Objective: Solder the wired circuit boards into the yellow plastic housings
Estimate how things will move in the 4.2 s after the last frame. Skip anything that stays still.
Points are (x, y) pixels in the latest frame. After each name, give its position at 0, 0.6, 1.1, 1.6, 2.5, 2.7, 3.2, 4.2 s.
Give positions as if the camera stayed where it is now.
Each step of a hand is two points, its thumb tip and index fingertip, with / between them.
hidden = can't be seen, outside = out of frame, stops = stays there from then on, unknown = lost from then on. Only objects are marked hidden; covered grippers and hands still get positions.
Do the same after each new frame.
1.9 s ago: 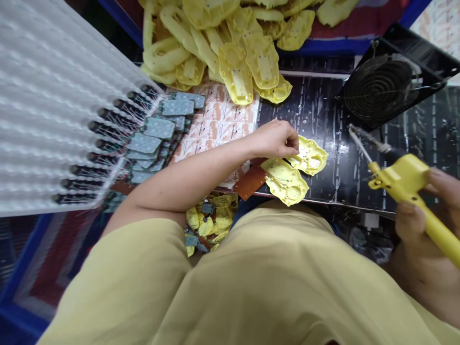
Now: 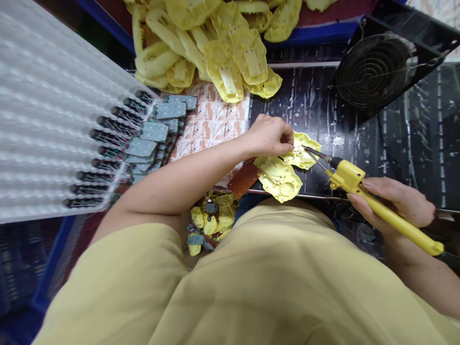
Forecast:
yellow soldering gun: (355, 182) (364, 179) (350, 180) (357, 170) (367, 151) (373, 150) (383, 152) (285, 71)
yellow plastic housing: (224, 71) (224, 71) (224, 71) (224, 71) (224, 71) (224, 71) (231, 84) (233, 128)
yellow plastic housing: (250, 56) (250, 56) (250, 56) (250, 56) (250, 56) (250, 56) (259, 73) (269, 159)
right hand: (345, 191)/(352, 192) (357, 190)/(359, 189) (340, 192)/(349, 192) unknown

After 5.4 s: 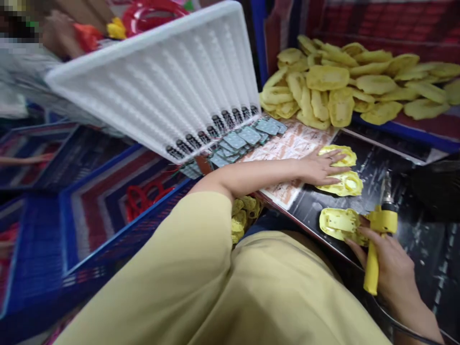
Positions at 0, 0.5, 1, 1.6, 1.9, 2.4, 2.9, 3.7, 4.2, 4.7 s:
yellow soldering gun: (379, 230) (389, 218) (374, 214) (374, 213) (389, 217) (429, 220) (418, 235) (375, 210) (423, 250) (408, 285)
yellow plastic housing: (344, 225) (340, 215) (337, 214) (335, 213) (335, 213) (336, 217) (336, 217) (337, 212) (340, 216) (340, 216)
wired green and brown circuit board: hidden hidden hidden (233, 96) (267, 110) (363, 220) (362, 234) hidden hidden hidden
left hand: (333, 182)/(346, 169) (268, 134)/(274, 133) unknown
right hand: (350, 235)/(354, 227) (351, 225)/(367, 210) (343, 221)/(351, 212) (337, 220)/(350, 209) (345, 219)/(358, 208) (370, 220)/(376, 222) (376, 231)/(385, 236) (341, 228)/(351, 212) (374, 255)/(380, 244) (399, 286)/(416, 283)

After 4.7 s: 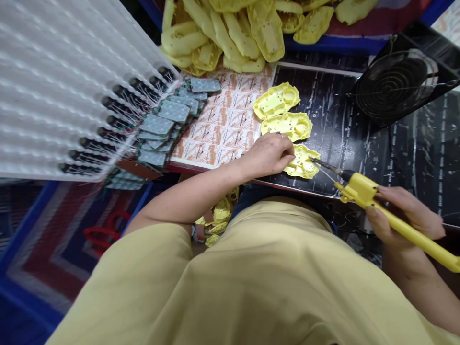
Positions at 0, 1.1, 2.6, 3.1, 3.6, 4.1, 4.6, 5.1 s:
yellow soldering gun: (367, 196) (356, 190) (354, 198) (357, 194) (354, 147) (328, 121) (313, 114) (322, 112)
wired green and brown circuit board: hidden hidden hidden hidden hidden hidden (172, 82) (279, 149)
left hand: (288, 156)/(289, 159) (287, 156)/(288, 159) (289, 161)/(289, 164) (286, 160)/(289, 163) (293, 160)/(296, 158) (186, 81)/(190, 82) (153, 47)/(153, 68) (258, 89)/(271, 107)
right hand: (361, 200)/(372, 191) (352, 197)/(358, 196) (349, 212)/(350, 210) (359, 204)/(363, 205) (330, 169)/(330, 155) (308, 143)/(305, 137) (292, 139)/(293, 131) (280, 135)/(306, 133)

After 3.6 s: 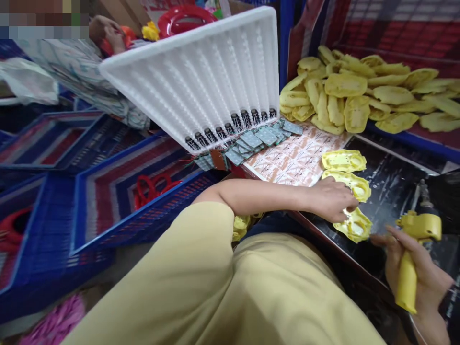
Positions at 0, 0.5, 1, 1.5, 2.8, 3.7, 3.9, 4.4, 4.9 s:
yellow soldering gun: (417, 234) (394, 198) (381, 186) (402, 192) (382, 182) (426, 209) (425, 209) (417, 217) outside
yellow plastic housing: (349, 185) (349, 185) (349, 185) (349, 185) (346, 187) (363, 204) stops
wired green and brown circuit board: hidden hidden (277, 122) (350, 201) hidden hidden hidden hidden hidden
left hand: (342, 213)/(344, 213) (281, 122)/(283, 123) (280, 103)/(272, 111) (361, 160)/(353, 169) (337, 180)/(334, 183) (366, 204)/(362, 205) (357, 206)/(361, 209) (358, 199)/(358, 200) (345, 197)/(348, 200)
right hand: (380, 241)/(387, 228) (364, 206)/(365, 200) (350, 196)/(355, 191) (357, 192)/(378, 200) (343, 195)/(358, 184) (373, 204)/(392, 208) (371, 203)/(390, 206) (373, 214)/(378, 217) (455, 307)/outside

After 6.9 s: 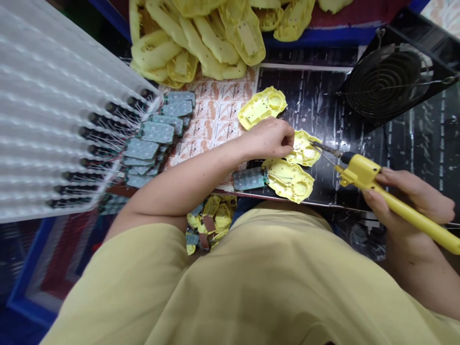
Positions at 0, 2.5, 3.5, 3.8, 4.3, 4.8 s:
yellow soldering gun: (367, 178) hidden hidden (317, 118) (338, 118) (326, 82)
yellow plastic housing: (262, 107) (262, 107) (262, 107) (262, 107) (262, 107) (290, 115)
wired green and brown circuit board: hidden hidden (127, 140) (170, 147) (286, 147) (243, 135)
left hand: (284, 149)/(287, 153) (173, 89)/(179, 87) (90, 74)/(112, 99) (159, 78)/(168, 97) (296, 103)/(277, 110) (273, 100)/(268, 99)

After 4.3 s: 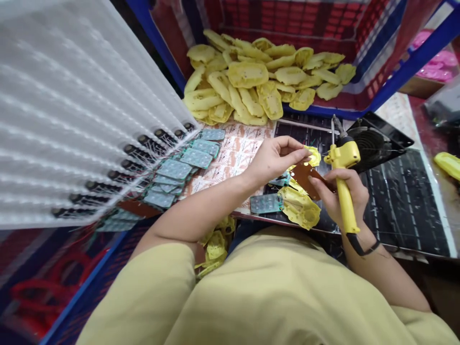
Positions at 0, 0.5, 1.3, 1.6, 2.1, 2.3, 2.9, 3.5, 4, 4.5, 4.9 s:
yellow soldering gun: (343, 164) (327, 140) (350, 168) (335, 165) (330, 153) (315, 150) (382, 177) (340, 185) (346, 184) (340, 187) (351, 188)
yellow plastic housing: (309, 156) (299, 156) (329, 177) (331, 173) (316, 165) (304, 163) stops
wired green and brown circuit board: (307, 179) (267, 167) (271, 177) (260, 166) (253, 169) (257, 170) hidden hidden hidden hidden hidden
left hand: (320, 153)/(301, 154) (294, 146)/(289, 145) (299, 161)/(302, 163) (289, 155)/(289, 156) (279, 160)/(281, 162) (282, 160)/(284, 162) (293, 158)/(297, 160) stops
right hand: (310, 178)/(322, 180) (308, 161)/(312, 151) (329, 182)/(332, 174) (326, 178)/(322, 173) (318, 166)/(318, 163) (305, 166)/(301, 158) (373, 191)/(394, 163) (330, 193)/(342, 195) (341, 191)/(351, 176) (335, 193)/(341, 187) (345, 196)/(356, 180)

